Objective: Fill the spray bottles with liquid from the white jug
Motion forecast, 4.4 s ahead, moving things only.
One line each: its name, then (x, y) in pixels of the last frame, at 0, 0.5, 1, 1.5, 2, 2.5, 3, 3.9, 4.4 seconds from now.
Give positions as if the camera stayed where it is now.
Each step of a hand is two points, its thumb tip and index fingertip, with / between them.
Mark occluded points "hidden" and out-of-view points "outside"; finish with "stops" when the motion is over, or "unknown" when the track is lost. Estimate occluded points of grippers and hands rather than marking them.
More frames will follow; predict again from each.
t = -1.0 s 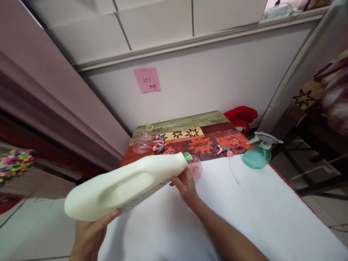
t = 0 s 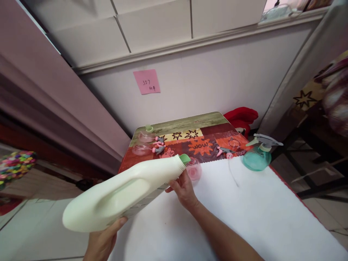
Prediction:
white jug with green spout: (126, 194) (127, 192) (128, 187) stops
left hand: (124, 212)/(114, 194) (122, 207)/(114, 191) (121, 204)/(110, 186) (123, 203)/(111, 184) (123, 203)/(112, 186) (123, 204)/(109, 184) stops

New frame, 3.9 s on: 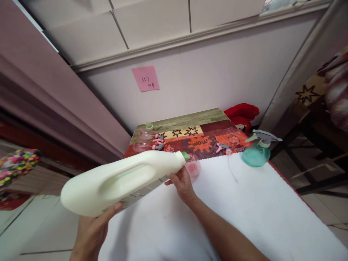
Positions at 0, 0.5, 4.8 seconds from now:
white jug with green spout: (126, 183) (125, 183) (119, 188)

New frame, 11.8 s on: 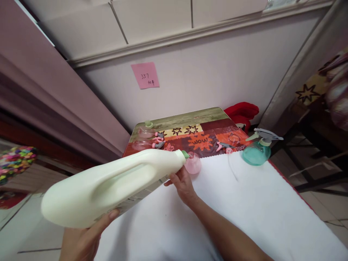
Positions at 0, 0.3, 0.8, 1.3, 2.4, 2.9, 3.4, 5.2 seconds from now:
white jug with green spout: (117, 188) (118, 188) (117, 187) (118, 186) (119, 187) (148, 190) (146, 205) (111, 186)
left hand: (119, 206)/(104, 183) (119, 206)/(104, 184) (122, 205)/(105, 180) (122, 204)/(107, 181) (121, 203)/(110, 186) (137, 220)/(134, 199) (135, 237)/(126, 209) unknown
right hand: (169, 175)/(170, 164) (169, 175)/(170, 164) (170, 174)/(171, 164) (170, 174)/(171, 164) (169, 174)/(171, 164) (158, 196)/(162, 173) (137, 229)/(145, 181) (225, 152)/(230, 154)

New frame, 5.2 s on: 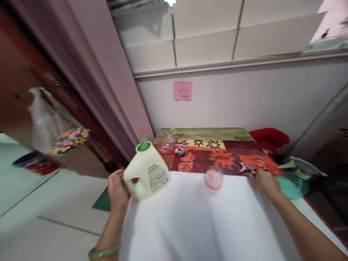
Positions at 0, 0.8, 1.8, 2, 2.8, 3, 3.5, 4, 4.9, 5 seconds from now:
translucent pink spray bottle body: (214, 178) (214, 175) (203, 202) (200, 205) (201, 198) (199, 194) (200, 199) (196, 187) (196, 183) (198, 184)
pink and grey spray head with tube: (247, 169) (265, 141) (226, 163) (225, 166) (232, 157) (231, 159) (237, 168) (233, 163) (228, 155) (227, 157)
right hand: (249, 173)/(255, 176) (260, 146)/(255, 145) (214, 164)/(211, 167) (215, 167)/(208, 170) (221, 160)/(211, 165) (218, 159)/(206, 164) (222, 170)/(213, 171) unknown

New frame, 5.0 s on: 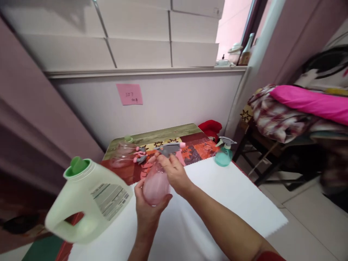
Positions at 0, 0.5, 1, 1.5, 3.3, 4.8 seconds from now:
translucent pink spray bottle body: (156, 185) (163, 179) (199, 143) (204, 143) stops
pink and grey spray head with tube: (171, 150) (170, 151) (203, 129) (208, 131) stops
clear pink spray bottle with pink and grey trigger: (123, 162) (123, 162) (123, 162) (123, 162) (123, 162) (166, 181)
left hand: (169, 191)/(148, 179) (173, 187)/(152, 174) (182, 197)/(174, 180) (182, 196)/(175, 179) unknown
right hand: (158, 154)/(150, 160) (159, 194)/(167, 170) (194, 149)/(203, 140) (196, 150)/(208, 142) (192, 160)/(192, 161) (171, 157)/(169, 164)

